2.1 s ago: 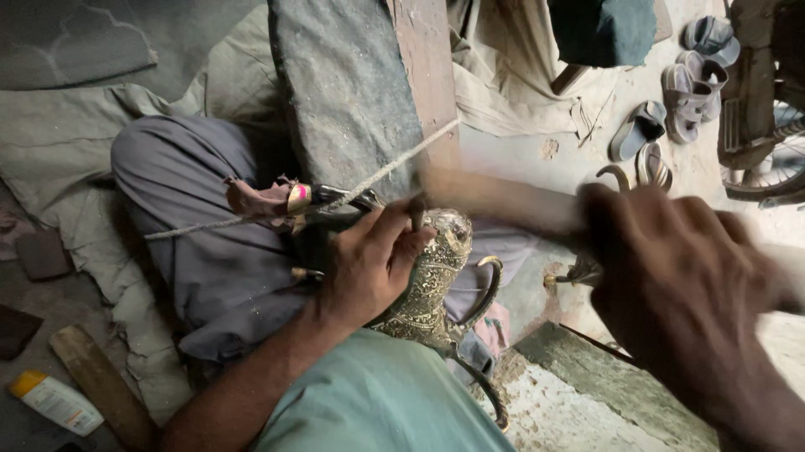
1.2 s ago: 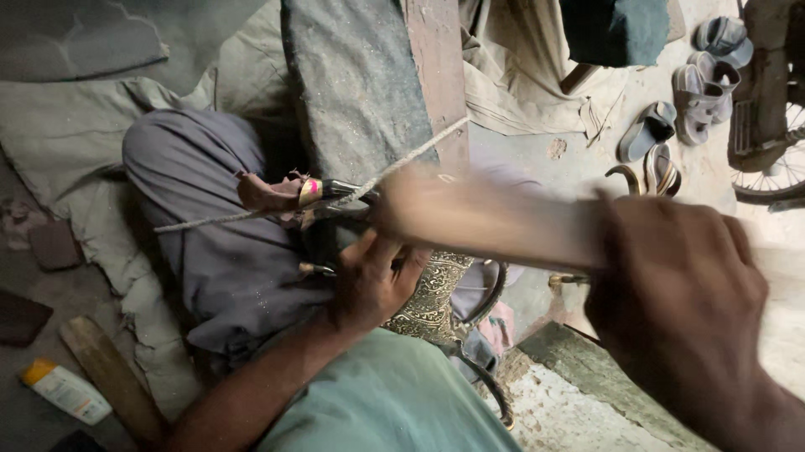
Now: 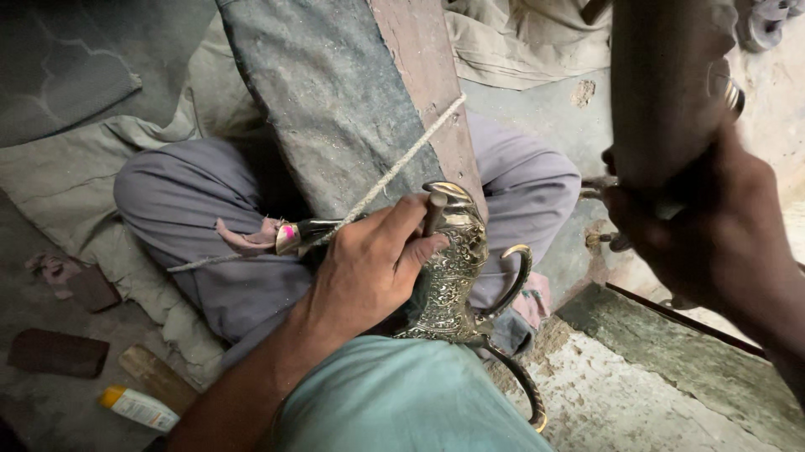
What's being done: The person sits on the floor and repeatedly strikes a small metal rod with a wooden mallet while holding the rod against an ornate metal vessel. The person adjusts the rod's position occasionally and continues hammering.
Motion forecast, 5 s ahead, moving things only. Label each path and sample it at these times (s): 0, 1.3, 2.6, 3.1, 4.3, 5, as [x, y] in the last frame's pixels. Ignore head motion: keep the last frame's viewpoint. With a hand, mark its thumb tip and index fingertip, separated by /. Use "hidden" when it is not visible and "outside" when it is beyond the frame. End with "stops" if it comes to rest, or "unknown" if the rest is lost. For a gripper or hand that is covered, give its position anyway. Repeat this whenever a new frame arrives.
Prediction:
flat wooden mallet: [667, 107] [585, 154] [574, 145] [562, 138] [501, 172] [481, 215]
small metal rod chisel: [434, 213] [417, 207] [411, 200] [425, 204] [416, 211] [410, 224]
left hand: [445, 242]/[431, 205] [428, 235]/[417, 198] [422, 229]/[415, 186] [425, 231]/[421, 196] [419, 237]/[416, 204] [409, 244]/[408, 216]
right hand: [613, 191]/[635, 131] [604, 172]/[590, 139] [584, 245]/[621, 209] [528, 214]/[543, 177] [518, 223]/[523, 181] [526, 250]/[533, 211]

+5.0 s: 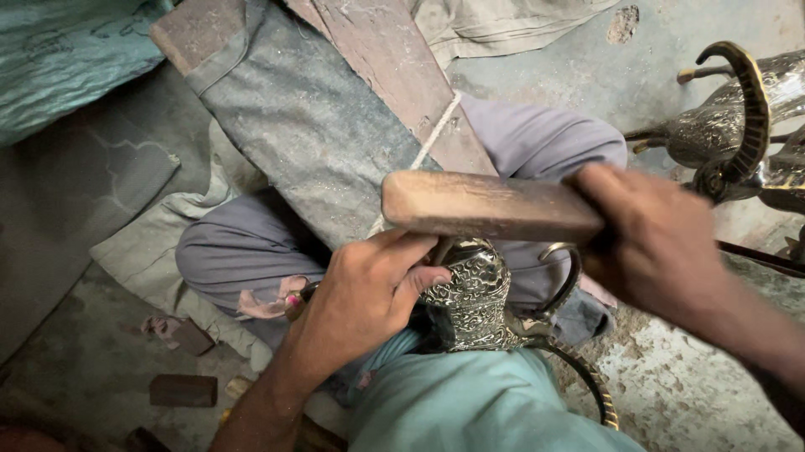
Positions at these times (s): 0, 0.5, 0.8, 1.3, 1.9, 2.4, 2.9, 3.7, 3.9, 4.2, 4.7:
flat wooden mallet: [522, 210] [536, 215] [585, 199] [672, 260] [604, 271] [712, 277] [593, 277] [671, 200] [651, 186] [656, 140] [596, 83]
small metal rod chisel: [441, 250] [423, 255] [467, 248] [486, 269] [480, 269] [487, 268] [479, 275] [491, 237] [432, 242] [364, 278] hidden
left hand: [445, 273]/[437, 241] [435, 272]/[416, 257] [465, 276]/[474, 229] [466, 289]/[490, 259] [457, 284]/[483, 256] [465, 289]/[486, 256] [461, 289]/[477, 267] [467, 260]/[484, 232] [438, 266]/[429, 232] [391, 275]/[361, 247] [304, 376]/[286, 372]
right hand: [584, 238]/[584, 194] [611, 238]/[603, 193] [625, 253]/[626, 198] [644, 280]/[680, 242] [638, 291]/[668, 257] [642, 299]/[671, 274] [621, 309]/[644, 269] [623, 252]/[638, 217] [630, 247]/[658, 199] [622, 233]/[653, 187] [568, 157]/[592, 136]

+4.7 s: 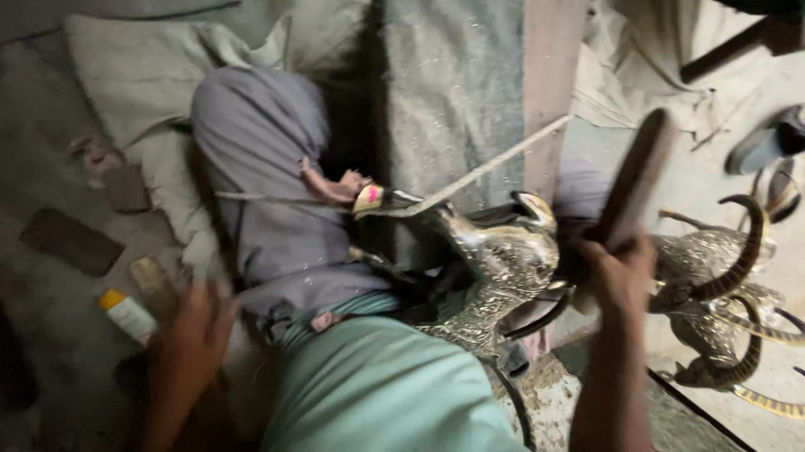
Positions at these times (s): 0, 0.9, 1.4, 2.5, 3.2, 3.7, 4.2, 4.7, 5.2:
flat wooden mallet: [629, 191] [596, 191] [594, 189] [769, 214] [767, 261] [673, 161] [687, 108] [634, 168] [628, 148]
small metal rod chisel: hidden hidden hidden [518, 262] [426, 198] [511, 189] [508, 196] stops
left hand: [241, 298]/[222, 286] [272, 367]/[246, 373] [214, 291]/[178, 301] [531, 277]/[533, 256] [459, 216]/[444, 194] [520, 219]/[513, 172] [519, 227]/[511, 184] [519, 230]/[511, 179] [517, 231]/[512, 187]
right hand: [576, 234]/[600, 228] [563, 228]/[579, 204] [562, 231]/[580, 206] [721, 275]/outside [751, 289]/[804, 262] [705, 230]/[733, 170] [676, 191]/[683, 130] [678, 174]/[654, 162] [674, 185]/[648, 155]

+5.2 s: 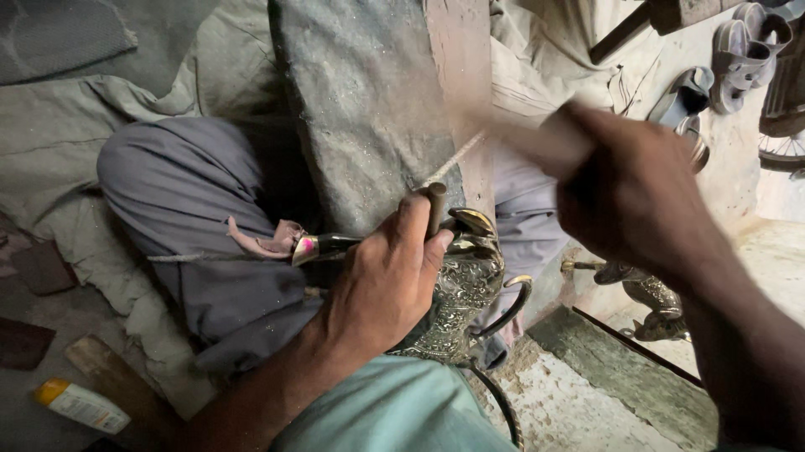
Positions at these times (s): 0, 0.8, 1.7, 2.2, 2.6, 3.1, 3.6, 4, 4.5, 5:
flat wooden mallet: [535, 141] [531, 140] [585, 185] [551, 179] [543, 196] [569, 145] [468, 237] [367, 330] [489, 274] [401, 286]
small metal rod chisel: [434, 210] [435, 219] [455, 224] [442, 222] [440, 224] [363, 249] [350, 262] hidden hidden hidden
left hand: [446, 240]/[432, 198] [449, 250]/[432, 209] [462, 253]/[449, 219] [451, 251]/[437, 216] [446, 248]/[435, 216] [386, 259]/[364, 221] [386, 258]/[360, 243] [391, 260]/[367, 241] [394, 260]/[377, 240] [399, 259]/[370, 233]
right hand: [581, 168]/[553, 145] [581, 169]/[562, 150] [581, 237]/[601, 193] [563, 241]/[562, 202] [576, 247]/[578, 208] [563, 229]/[602, 186] [537, 233]/[534, 181] [523, 279]/[492, 244] [532, 261]/[530, 233] [531, 229]/[524, 220]

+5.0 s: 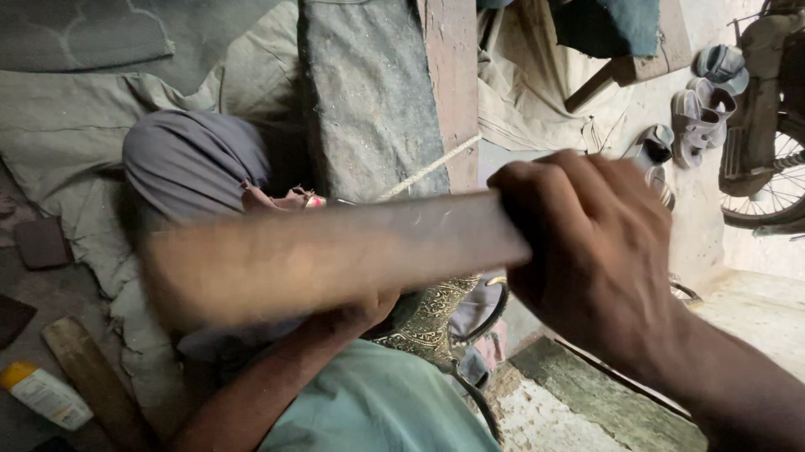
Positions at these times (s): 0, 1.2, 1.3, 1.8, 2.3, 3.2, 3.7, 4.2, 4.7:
flat wooden mallet: [402, 246] [535, 217] [482, 203] [516, 219] [440, 203] [525, 221] [557, 203] [561, 206] [538, 235]
small metal rod chisel: hidden hidden hidden hidden hidden hidden [399, 225] [402, 245] [403, 253]
left hand: [396, 249]/[372, 223] [403, 243]/[381, 230] [398, 252]/[372, 233] [407, 261]/[386, 234] [414, 257]/[395, 231] [422, 259]/[402, 236] [424, 237]/[408, 231] [427, 258]/[411, 249] [423, 263]/[411, 239]
right hand: [514, 202]/[508, 186] [587, 207]/[575, 180] [594, 207]/[593, 178] [547, 209]/[519, 182] [529, 205]/[519, 170] [570, 224]/[561, 185] [616, 216]/[613, 193] [602, 235]/[613, 192] [599, 274]/[598, 222]

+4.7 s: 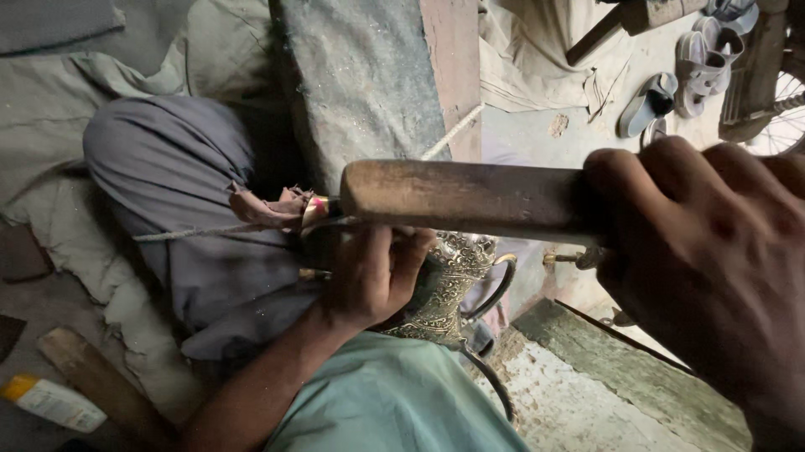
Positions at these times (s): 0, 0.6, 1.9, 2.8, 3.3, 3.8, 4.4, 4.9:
flat wooden mallet: [547, 203] [623, 160] [561, 161] [554, 157] [551, 167] [639, 89] [536, 117] [530, 150]
small metal rod chisel: [402, 231] [396, 205] [392, 224] [378, 217] [371, 213] [381, 205] [372, 203] [375, 224]
left hand: [424, 239]/[410, 215] [414, 217]/[395, 175] [413, 224]/[387, 195] [416, 224]/[398, 204] [400, 225]/[378, 206] [411, 208]/[389, 195] [400, 211]/[380, 200] [399, 219]/[377, 198]
right hand: [614, 242]/[615, 187] [605, 239]/[655, 181] [609, 170]/[589, 118] [609, 162]/[589, 106] [635, 189]/[612, 142] [578, 177]/[603, 100] [608, 133]/[577, 90] [586, 147]/[574, 108]

